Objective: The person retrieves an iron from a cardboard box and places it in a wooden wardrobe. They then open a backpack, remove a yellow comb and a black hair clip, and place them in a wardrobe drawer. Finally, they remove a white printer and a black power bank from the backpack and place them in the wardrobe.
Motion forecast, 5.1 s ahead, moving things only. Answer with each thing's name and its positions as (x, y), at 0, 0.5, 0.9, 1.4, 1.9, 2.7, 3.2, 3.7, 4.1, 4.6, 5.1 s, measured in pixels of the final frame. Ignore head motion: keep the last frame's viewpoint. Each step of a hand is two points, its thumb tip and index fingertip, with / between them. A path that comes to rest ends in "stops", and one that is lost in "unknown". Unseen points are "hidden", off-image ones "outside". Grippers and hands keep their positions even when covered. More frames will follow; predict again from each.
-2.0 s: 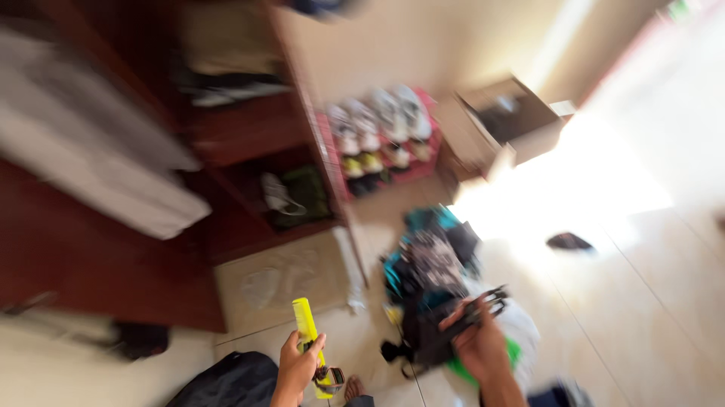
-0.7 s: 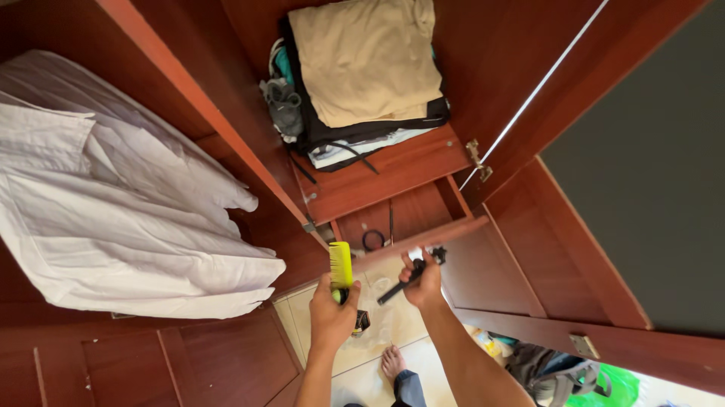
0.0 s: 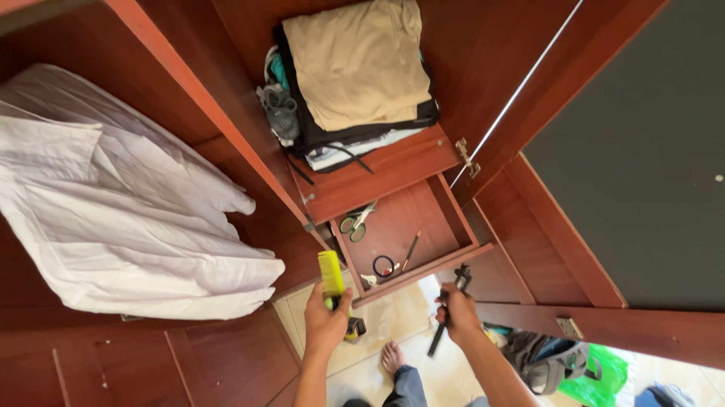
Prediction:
yellow comb: (333, 283) (329, 285) (344, 276) (414, 224) (419, 222) (405, 226) stops
black folded selfie stick: (449, 310) (388, 232) (377, 235) (377, 219) (377, 219) (377, 219) (377, 219) (377, 219) (377, 219) (377, 219) hidden
small green and black gadget: (332, 302) (327, 305) (338, 297) hidden hidden (343, 258) (371, 246) (386, 251) (352, 249) (342, 265) (342, 265)
dark wristwatch: (353, 329) (344, 330) (350, 331) (408, 264) (424, 253) (369, 261) (372, 269) (375, 275) hidden hidden hidden
left hand: (349, 291)/(338, 287) (336, 290)/(328, 289) (348, 290)/(339, 283) (423, 228)/(412, 219) (424, 217)/(419, 210) (323, 250)/(326, 235) (338, 231)/(350, 229) (333, 266)/(331, 263) (333, 294)/(326, 285) (505, 367)/(489, 373) outside
right hand: (443, 283)/(440, 291) (383, 223)/(382, 226) (374, 227)/(376, 233) (468, 261)/(459, 259) (499, 296)/(488, 293) (391, 250)/(387, 252) (354, 265)/(357, 240) (372, 252)/(374, 245) (344, 257)/(350, 245) (500, 343)/(495, 338) outside

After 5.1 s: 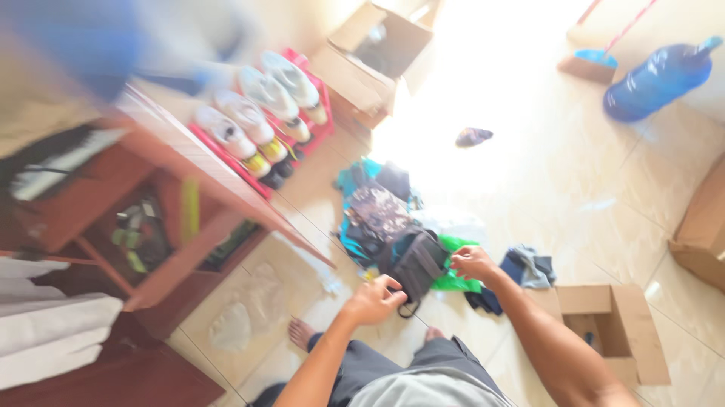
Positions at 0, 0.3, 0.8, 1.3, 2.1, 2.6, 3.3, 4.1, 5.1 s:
dark gray backpack with teal lining: (412, 262) (412, 262) (436, 260) (442, 268) (447, 277) (444, 269) (448, 264) (449, 261) (451, 258)
white wired keyboard: hidden hidden hidden hidden hidden hidden (368, 289) (389, 276) (406, 218)
left hand: (403, 297)/(395, 286) (433, 291)/(425, 285) (430, 253)/(433, 248) (430, 256)/(431, 253) (429, 261)/(424, 259) (441, 252)/(439, 251) (361, 316)/(349, 303) (388, 298)/(374, 289) (403, 230)/(397, 223)
right hand: (452, 257)/(452, 258) (472, 276)/(473, 275) (449, 259)/(445, 254) (461, 269)/(457, 259) (455, 267)/(449, 248) (458, 267)/(453, 255) (469, 264)/(457, 245) (467, 259)/(449, 240) (432, 241)/(442, 241)

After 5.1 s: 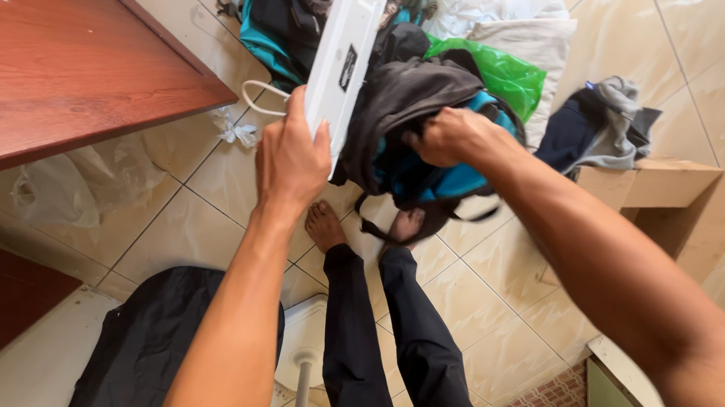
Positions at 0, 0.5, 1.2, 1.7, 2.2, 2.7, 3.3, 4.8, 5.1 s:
dark gray backpack with teal lining: (431, 138) (458, 148) (489, 160) (482, 159) (467, 156) (453, 152) (428, 150) (473, 158) (484, 162)
white wired keyboard: (340, 74) (334, 52) (319, 52) (317, 56) (314, 54) (322, 59) (323, 61) (326, 79) (326, 78)
left hand: (323, 121)/(309, 86) (326, 114)/(307, 78) (308, 114)/(288, 80) (306, 112)/(289, 79) (305, 109)/(290, 82) (311, 111)/(298, 85) (312, 110)/(298, 85) (323, 129)/(304, 102) (322, 128)/(300, 98)
right hand: (408, 148)/(433, 144) (375, 100)/(368, 77) (383, 100)/(377, 79) (388, 98)/(380, 77) (403, 97)/(394, 76) (404, 92)/(394, 69) (418, 105)/(405, 84) (394, 114)/(376, 93) (393, 123)/(375, 102)

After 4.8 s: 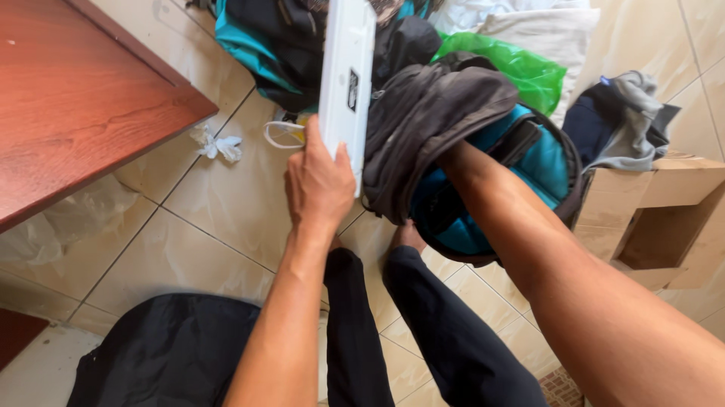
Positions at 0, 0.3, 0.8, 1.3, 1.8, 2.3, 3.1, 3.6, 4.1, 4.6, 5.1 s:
dark gray backpack with teal lining: (470, 158) (480, 162) (493, 147) (425, 137) (347, 100) stops
white wired keyboard: (347, 88) (346, 88) (367, 93) (388, 126) (456, 188) hidden hidden hidden hidden hidden hidden
left hand: (344, 146)/(320, 116) (343, 145)/(315, 111) (358, 150)/(329, 111) (377, 188)/(348, 144) (439, 278)/(395, 225) unknown
right hand: (411, 122)/(388, 100) (409, 132)/(387, 110) (413, 142)/(388, 121) (526, 200)/(464, 174) outside unknown

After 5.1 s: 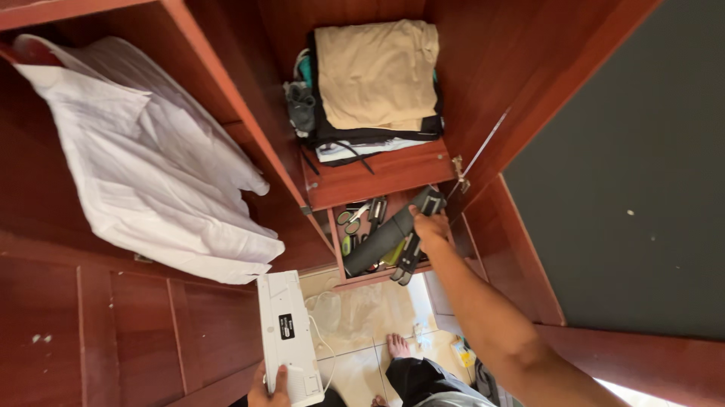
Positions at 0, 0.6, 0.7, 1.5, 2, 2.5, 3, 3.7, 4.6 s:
white wired keyboard: (289, 336) (290, 335) (292, 336) (293, 344) (292, 337) (284, 344) (275, 337) (284, 328) (223, 320)
black folding stand: (418, 240) (413, 235) (409, 235) (407, 240) (410, 242) (407, 254) (419, 252) (416, 221) (386, 244)
left hand: (281, 369)/(269, 360) (282, 367)/(271, 357) (282, 369)/(271, 359) (288, 377)/(274, 368) (287, 370)/(274, 360) (276, 377)/(264, 366) (264, 366)/(255, 353) (272, 359)/(261, 346) (205, 366)/(214, 347)
right hand: (411, 207)/(434, 209) (405, 206)/(425, 218) (402, 206)/(421, 219) (389, 215)/(401, 215) (388, 230)/(397, 230) (383, 240)/(395, 243) (413, 236)/(412, 236) (407, 217)/(417, 214) (284, 319)/(290, 313)

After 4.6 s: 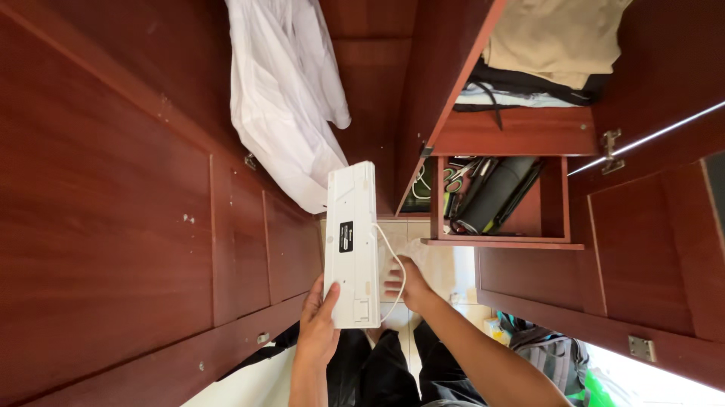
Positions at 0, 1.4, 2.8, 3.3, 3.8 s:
white wired keyboard: (352, 244) (382, 247) hidden hidden hidden
left hand: (335, 285)/(337, 269) (377, 265)/(359, 256) (361, 190)/(354, 179) (362, 195)/(357, 186) (362, 191)/(358, 184)
right hand: (392, 259)/(390, 254) (386, 235)/(389, 235) (382, 229)/(382, 209) stops

